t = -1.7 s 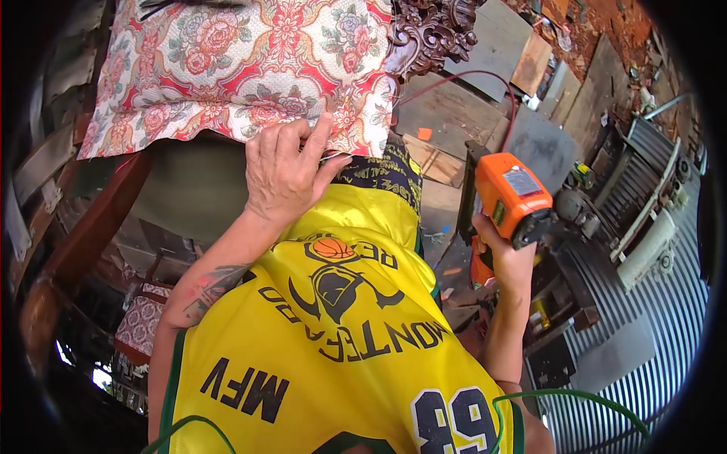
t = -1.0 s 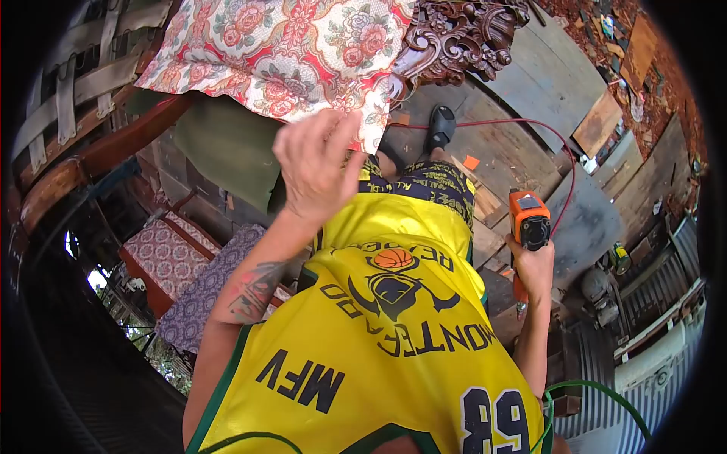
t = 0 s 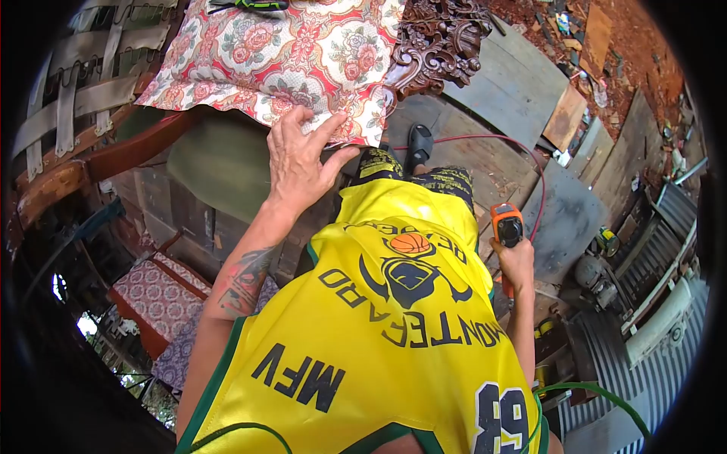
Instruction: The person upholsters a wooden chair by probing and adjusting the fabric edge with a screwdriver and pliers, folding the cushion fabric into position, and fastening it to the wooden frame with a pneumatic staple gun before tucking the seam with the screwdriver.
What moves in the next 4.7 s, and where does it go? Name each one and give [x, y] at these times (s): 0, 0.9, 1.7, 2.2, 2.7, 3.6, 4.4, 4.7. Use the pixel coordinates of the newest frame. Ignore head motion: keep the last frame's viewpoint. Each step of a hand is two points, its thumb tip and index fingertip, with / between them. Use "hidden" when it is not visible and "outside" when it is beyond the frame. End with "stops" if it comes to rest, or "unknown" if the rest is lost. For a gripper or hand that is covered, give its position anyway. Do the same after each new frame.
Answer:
orange pneumatic staple gun: [507, 228] [531, 176] [592, 47] hidden hidden hidden hidden hidden
screwdriver with yellow and black handle: hidden hidden outside outside outside hidden [314, 56] [308, 80]
red and white floral upholstery fabric: [286, 54] [295, 53] outside [283, 32] [245, 45] [254, 53] stops
left hand: [352, 154]/[343, 116] [329, 152]/[306, 120] [317, 115]/[279, 93] [319, 136]/[295, 114] [291, 138]/[277, 107] [277, 132]/[270, 116] [279, 134]/[282, 109] [274, 134]/[280, 108]
right hand: [496, 242]/[506, 241] [524, 192]/[529, 194] [590, 76]/[589, 72] outside outside [303, 8]/outside [314, 81]/[327, 64] [291, 109]/[313, 92]

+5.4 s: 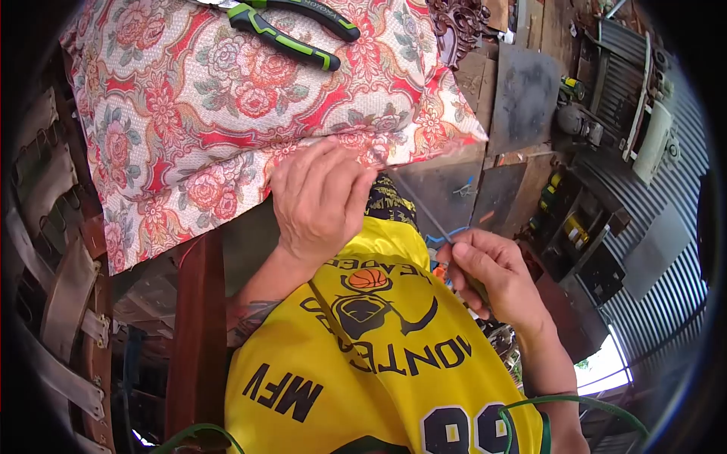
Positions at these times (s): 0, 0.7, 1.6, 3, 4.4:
screwdriver with yellow and black handle: [443, 233] [432, 231] [421, 225] [425, 223] [418, 232]
left hand: [366, 176]/[364, 155] [375, 176]/[379, 151] [370, 183]/[374, 151] [313, 186]/[309, 143] [377, 172]/[373, 149]
right hand: [462, 241]/[440, 256] [451, 233]/[419, 252] [447, 235]/[415, 244] [448, 232]/[417, 242] [434, 237]/[398, 245]

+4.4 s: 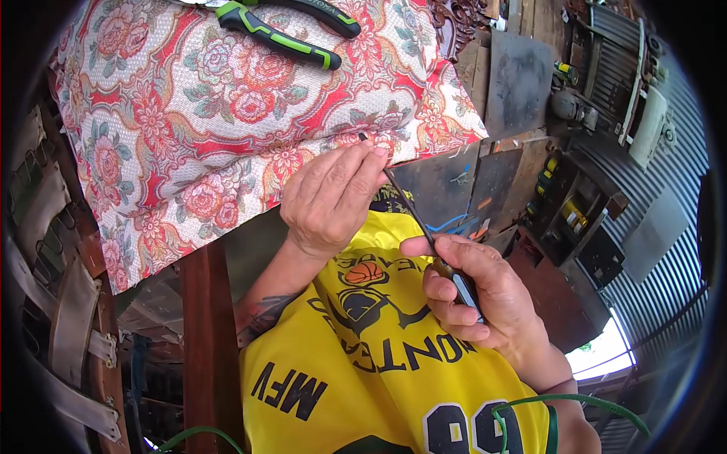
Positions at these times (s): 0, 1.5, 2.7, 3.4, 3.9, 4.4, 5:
screwdriver with yellow and black handle: [426, 233] [407, 234] [411, 237] [411, 235] [414, 234] [407, 227] [398, 222]
left hand: [382, 172]/[378, 149] [366, 167]/[372, 144] [373, 173]/[375, 151] [369, 172]/[372, 152] [374, 168]/[371, 148] [371, 165]/[367, 145] [364, 162]/[361, 142]
right hand: [445, 239]/[408, 248] [418, 241]/[385, 246] [420, 246]/[386, 251] [422, 247]/[386, 253] [425, 246]/[392, 242] [407, 252]/[404, 214] [403, 242]/[393, 206]

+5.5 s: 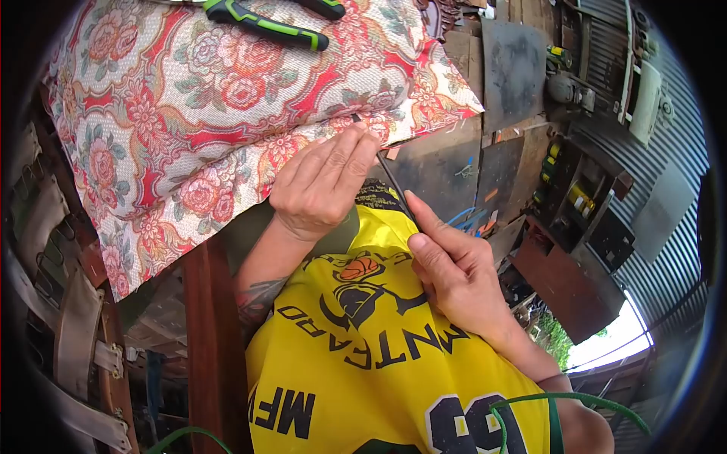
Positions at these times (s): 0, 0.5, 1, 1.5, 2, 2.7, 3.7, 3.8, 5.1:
screwdriver with yellow and black handle: [409, 213] [411, 217] [401, 214] [405, 215] [400, 217] [403, 218] [393, 209] [395, 210] [412, 213]
left hand: [368, 153]/[370, 133] [372, 153]/[373, 134] [361, 153]/[364, 131] [364, 154]/[365, 134] [358, 155]/[366, 135] [357, 159]/[370, 137] [355, 152]/[361, 131] [354, 150]/[359, 130] [356, 156]/[371, 131]
right hand: [410, 242]/[405, 199] [410, 243]/[403, 205] [403, 237]/[391, 198] [412, 231]/[390, 202] [396, 239]/[382, 206] [399, 246]/[396, 209] [385, 243]/[383, 207] [388, 236]/[379, 207] [419, 223]/[395, 191]

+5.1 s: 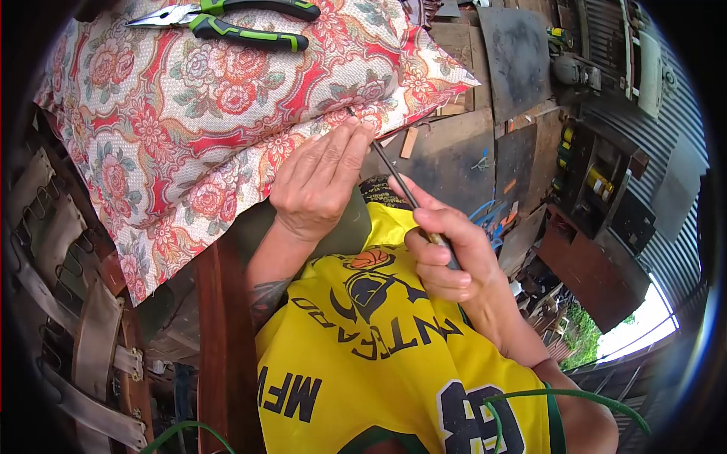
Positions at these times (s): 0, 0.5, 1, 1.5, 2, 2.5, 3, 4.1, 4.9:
screwdriver with yellow and black handle: [411, 199] [417, 189] [172, 204] [145, 69] [108, 26] stops
green and black needle-nose pliers: [231, 18] [231, 18] [231, 18] outside [410, 201] [418, 195] [458, 194] [425, 191] [422, 180]
left hand: [354, 149]/[365, 123] [361, 148]/[366, 127] [199, 180]/[215, 134] [150, 49]/[119, 50] [333, 116]/[327, 99] [343, 127]/[341, 112] [366, 116]/[357, 117] [357, 162]/[356, 115] [353, 160]/[370, 118]
right hand: [422, 210]/[395, 180] [442, 204]/[395, 184] [261, 198]/[247, 154] [318, 28]/[366, 33] [413, 215]/[413, 235] [415, 200]/[424, 223] [454, 213]/[444, 225] [423, 202]/[433, 226] [421, 178]/[428, 206]

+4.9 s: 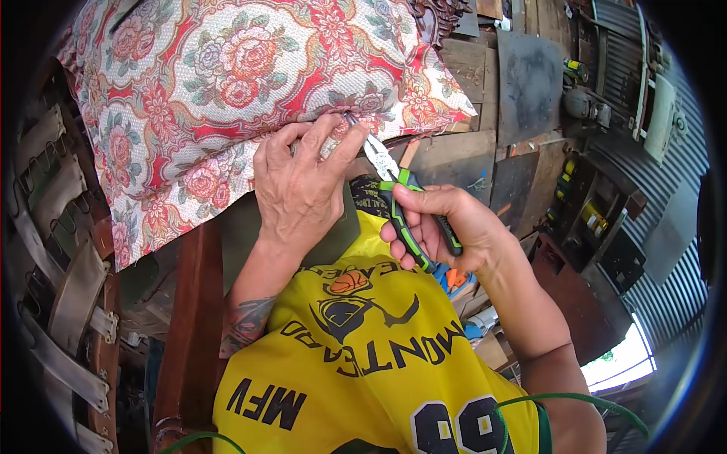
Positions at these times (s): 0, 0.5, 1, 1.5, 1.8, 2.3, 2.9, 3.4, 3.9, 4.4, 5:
green and black needle-nose pliers: [402, 191] [388, 191] [386, 189] [385, 193] [386, 194] [394, 209] [384, 207] [394, 221] [500, 153] outside hidden
red and white floral upholstery fabric: [239, 89] [239, 87] [238, 81] [237, 85] [237, 85] [237, 85] [237, 85] [237, 85] [249, 75] [237, 66] [206, 62]
left hand: [341, 163]/[361, 126] [332, 166]/[358, 130] [339, 164]/[344, 141] [333, 167]/[333, 165] [364, 153]/[392, 159] [369, 153]/[391, 153] [345, 144]/[383, 152] [343, 170]/[402, 178] [340, 165]/[343, 148] [367, 165]/[357, 124] [361, 165]/[353, 129]
right hand: [400, 188]/[405, 216] [393, 181]/[376, 215] [378, 218]/[385, 227] [389, 225]/[404, 212] [389, 215]/[403, 207] [423, 190]/[364, 215] [364, 219]/[361, 222] [418, 255]/[423, 234] [480, 171]/[471, 155] [377, 25]/outside outside

